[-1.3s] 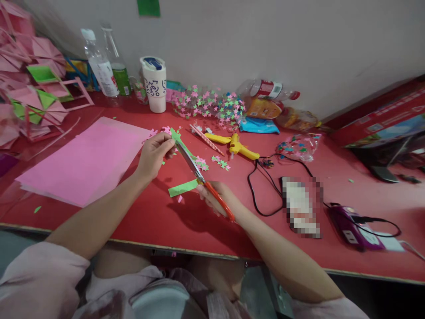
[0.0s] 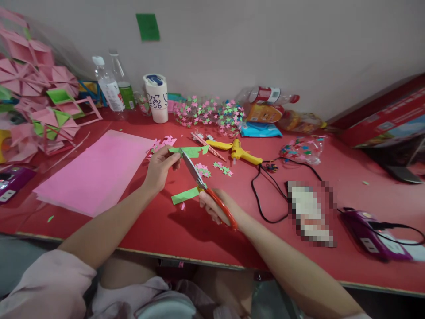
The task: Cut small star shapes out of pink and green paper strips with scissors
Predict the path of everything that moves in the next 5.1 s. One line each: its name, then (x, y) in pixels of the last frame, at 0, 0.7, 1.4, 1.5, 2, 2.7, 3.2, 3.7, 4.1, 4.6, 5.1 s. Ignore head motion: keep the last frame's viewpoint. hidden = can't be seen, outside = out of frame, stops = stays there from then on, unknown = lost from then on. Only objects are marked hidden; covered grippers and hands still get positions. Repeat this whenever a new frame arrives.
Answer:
small partly cut green paper piece: (187, 152) (187, 153) (185, 151) (186, 151) (176, 146) (178, 144) (180, 146) stops

